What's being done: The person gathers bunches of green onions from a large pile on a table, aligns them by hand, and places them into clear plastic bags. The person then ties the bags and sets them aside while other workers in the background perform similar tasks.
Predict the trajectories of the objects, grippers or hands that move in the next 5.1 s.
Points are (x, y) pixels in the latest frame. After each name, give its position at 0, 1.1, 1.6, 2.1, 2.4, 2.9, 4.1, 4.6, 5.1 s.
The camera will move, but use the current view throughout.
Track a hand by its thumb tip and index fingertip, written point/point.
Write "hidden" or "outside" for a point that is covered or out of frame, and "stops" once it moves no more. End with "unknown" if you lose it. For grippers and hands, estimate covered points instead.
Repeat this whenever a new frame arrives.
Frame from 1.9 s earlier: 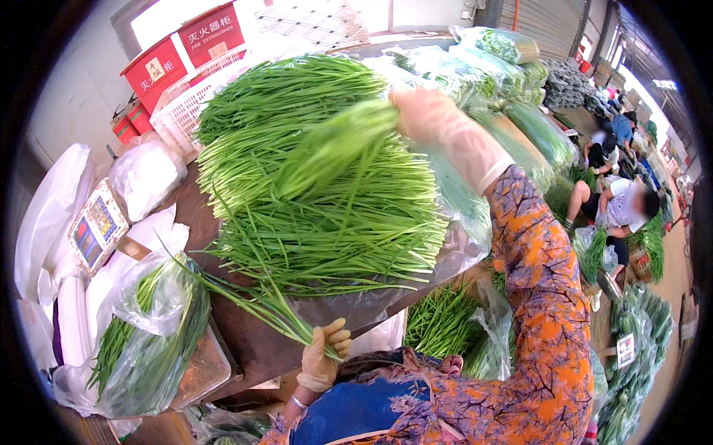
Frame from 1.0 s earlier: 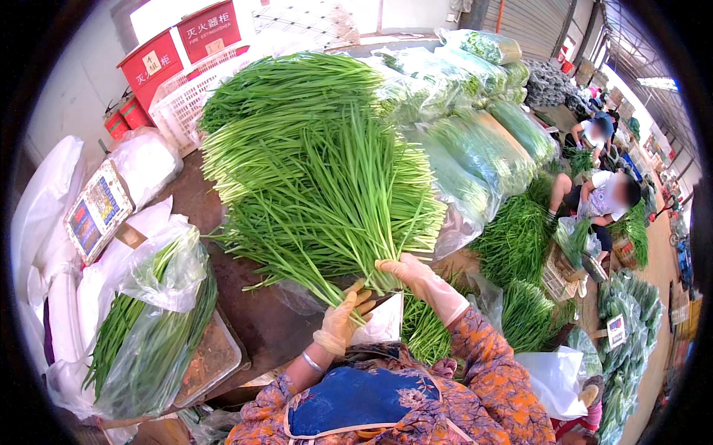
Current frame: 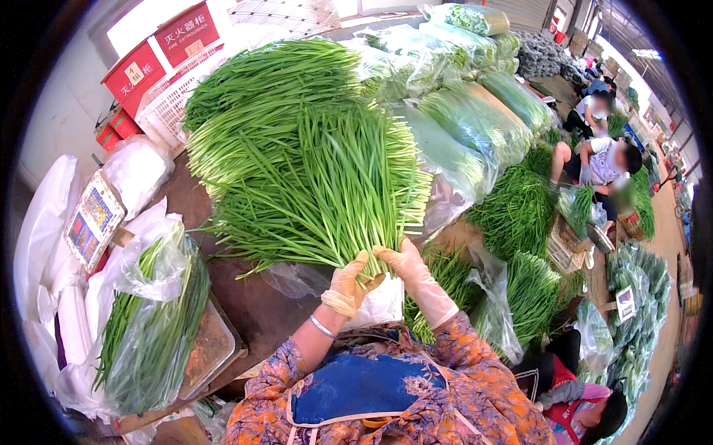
bunch of green onions: (354, 202) (338, 207) (341, 208) (337, 210) (338, 201) (346, 209) (356, 210) (393, 212) (393, 218)
small handful of green onion stalks: hidden (390, 197) (488, 242) hidden hidden hidden hidden hidden hidden
a few green onion stalks: hidden hidden hidden hidden (360, 195) (471, 215) hidden hidden hidden
left hand: (362, 254)/(370, 252) (355, 261)/(361, 261) (333, 253)/(354, 255) (325, 253)/(359, 253) (333, 250)/(359, 252) (339, 253)/(363, 257) (375, 277)/(369, 272) (358, 281)/(353, 282) (359, 252)/(361, 260)
right hand: (374, 243)/(381, 235) (392, 242)/(396, 241) (493, 281)/(497, 282) (360, 240)/(367, 230) (353, 241)/(359, 237) (454, 245)/(453, 246) (371, 278)/(366, 241) (381, 264)/(372, 256) (384, 273)/(373, 268)

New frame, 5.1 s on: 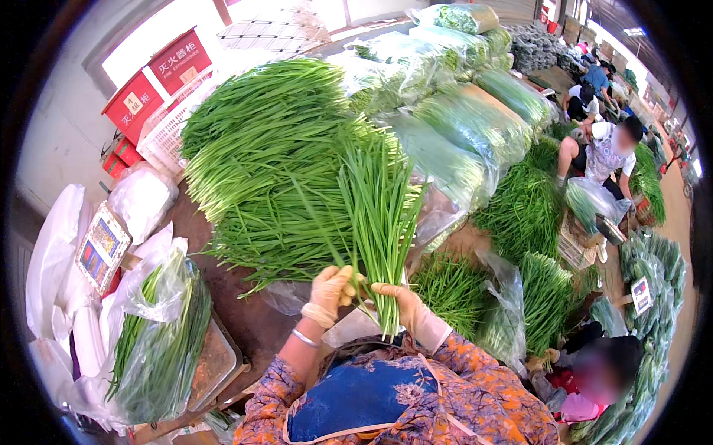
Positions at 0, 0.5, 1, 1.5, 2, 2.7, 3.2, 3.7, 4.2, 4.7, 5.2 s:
bunch of green onions: (382, 231) (356, 221) (365, 202) (41, 303) (119, 351) (114, 366) hidden hidden hidden hidden hidden
clear plastic bag of green onions: (159, 337) (159, 337) (159, 337) (159, 337) (148, 356) (126, 369) (144, 354) (137, 393) (285, 322) (303, 319) (315, 310)
left hand: (349, 267)/(352, 276) (350, 289)/(361, 270) (335, 364)/(328, 338) (117, 405)/(112, 403) (102, 398)/(84, 389) (92, 404)/(69, 400) (98, 414)/(92, 407) unknown
right hand: (375, 287)/(365, 282) (371, 270)/(356, 271) (361, 203)/(346, 207) (93, 350)/(89, 333) (137, 298)/(128, 288) (319, 188)/(324, 156) (153, 288)/(162, 280) (58, 166)/(63, 185) (338, 174)/(312, 175) (341, 189)/(325, 181) (267, 233)/(255, 220)

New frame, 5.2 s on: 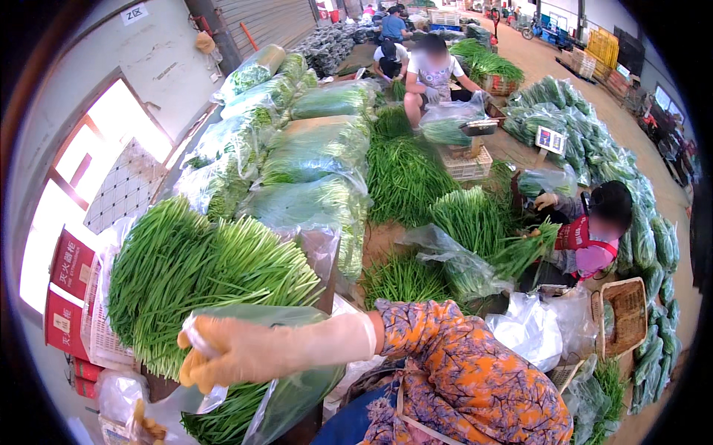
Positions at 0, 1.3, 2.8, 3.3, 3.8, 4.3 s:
clear plastic bag of green onions: (265, 384) (266, 390) (283, 360) (279, 357) (279, 359) (277, 363)
left hand: (155, 436)/(149, 416) (220, 377)/(222, 378) (267, 396)/(272, 393) (245, 376)/(234, 362) (255, 403)/(254, 402) (274, 398)/(272, 390)
right hand: (190, 354)/(184, 352) (268, 383)/(278, 384) (245, 382)/(240, 375) (246, 370)/(240, 361) (268, 358)/(268, 352) (343, 302)/(333, 304)

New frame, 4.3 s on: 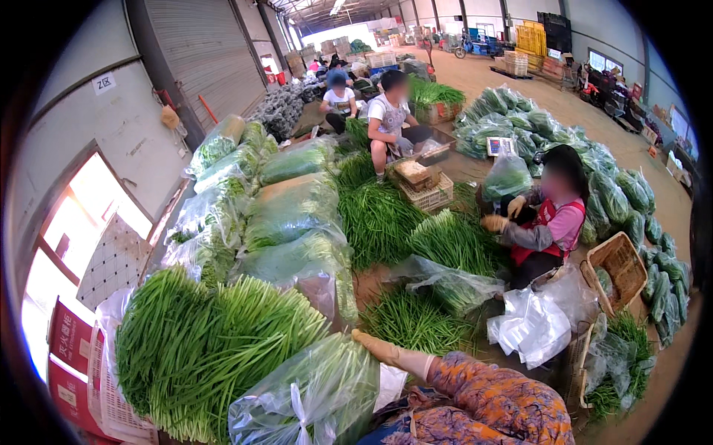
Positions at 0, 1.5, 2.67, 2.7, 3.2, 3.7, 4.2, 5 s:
clear plastic bag of green onions: (306, 398) (494, 367) hidden hidden hidden hidden hidden hidden
left hand: (311, 432)/(308, 424) (436, 374)/(417, 367) (541, 342)/(533, 340) (521, 348)/(511, 346) (474, 429)/(462, 429) (430, 440)/(430, 436) outside outside
right hand: (355, 330)/(345, 336) (555, 358)/(536, 360) (617, 345)/(614, 346) (610, 342)/(607, 344) (522, 328)/(517, 329) (472, 344)/(465, 319) (437, 369)/(416, 353) (483, 328)/(485, 327)

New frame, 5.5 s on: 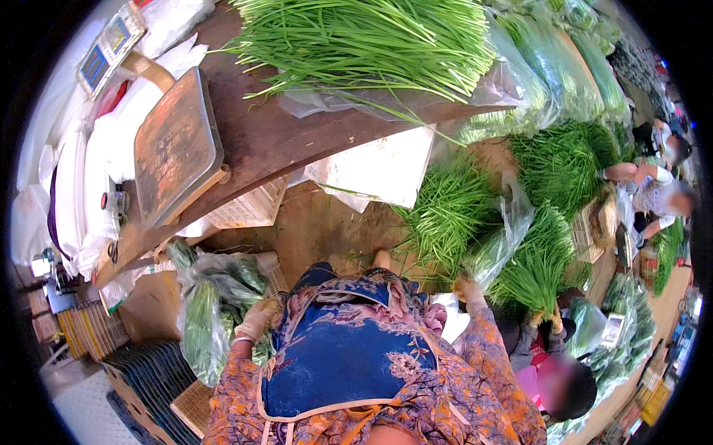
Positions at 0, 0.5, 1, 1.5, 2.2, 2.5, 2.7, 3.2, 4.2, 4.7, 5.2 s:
empty clear plastic bag: hidden hidden hidden hidden hidden hidden hidden hidden (132, 113) (139, 115) (117, 140)
left hand: (274, 306)/(279, 306) (266, 264)/(268, 261) (257, 255)/(265, 247) (253, 253)/(264, 243) (248, 249)/(256, 244) (253, 245)/(260, 238) (258, 242)/(263, 234) (303, 224)/(301, 216) (145, 100)/(130, 98) (118, 129)/(119, 129) (127, 171)/(121, 164)
right hand: (456, 277)/(455, 277) (435, 323)/(434, 324) (405, 306)/(405, 305) (387, 313)/(389, 313) (387, 338)/(382, 340) (402, 317)/(402, 317) (405, 309)/(412, 309) (421, 226)/(426, 224) (327, 196)/(333, 186) (360, 212)/(371, 203) (143, 128)/(145, 113)

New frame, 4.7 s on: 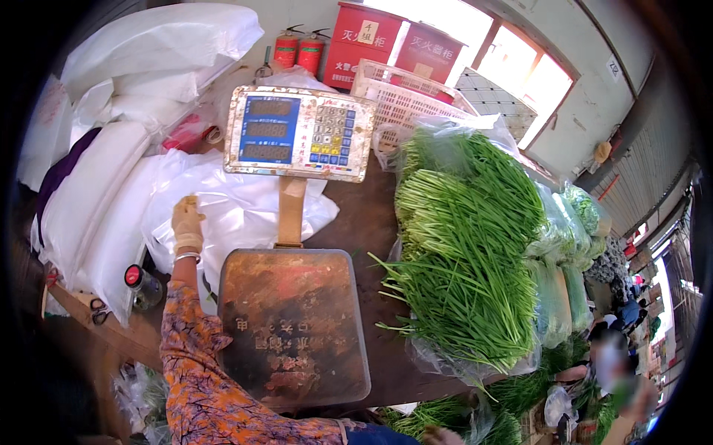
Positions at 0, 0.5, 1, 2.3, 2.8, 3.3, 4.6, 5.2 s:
empty clear plastic bag: (228, 209) (215, 247) (262, 268) (507, 390) (499, 406) (558, 387) (531, 385) (503, 416)
left hand: (198, 201)/(196, 197) (212, 303)/(210, 289) (211, 260)/(213, 244) (226, 230)/(227, 226) (465, 365)/(468, 356) (536, 357)/(535, 354) (512, 408)/(515, 393) (513, 416)/(519, 411)
right hand: (428, 436)/(430, 429) (314, 321)/(311, 292) (233, 354)/(242, 345) (543, 415)/(549, 407) (575, 399)/(575, 393) (586, 395)/(596, 388) (516, 405)/(513, 403) (504, 410)/(500, 407)

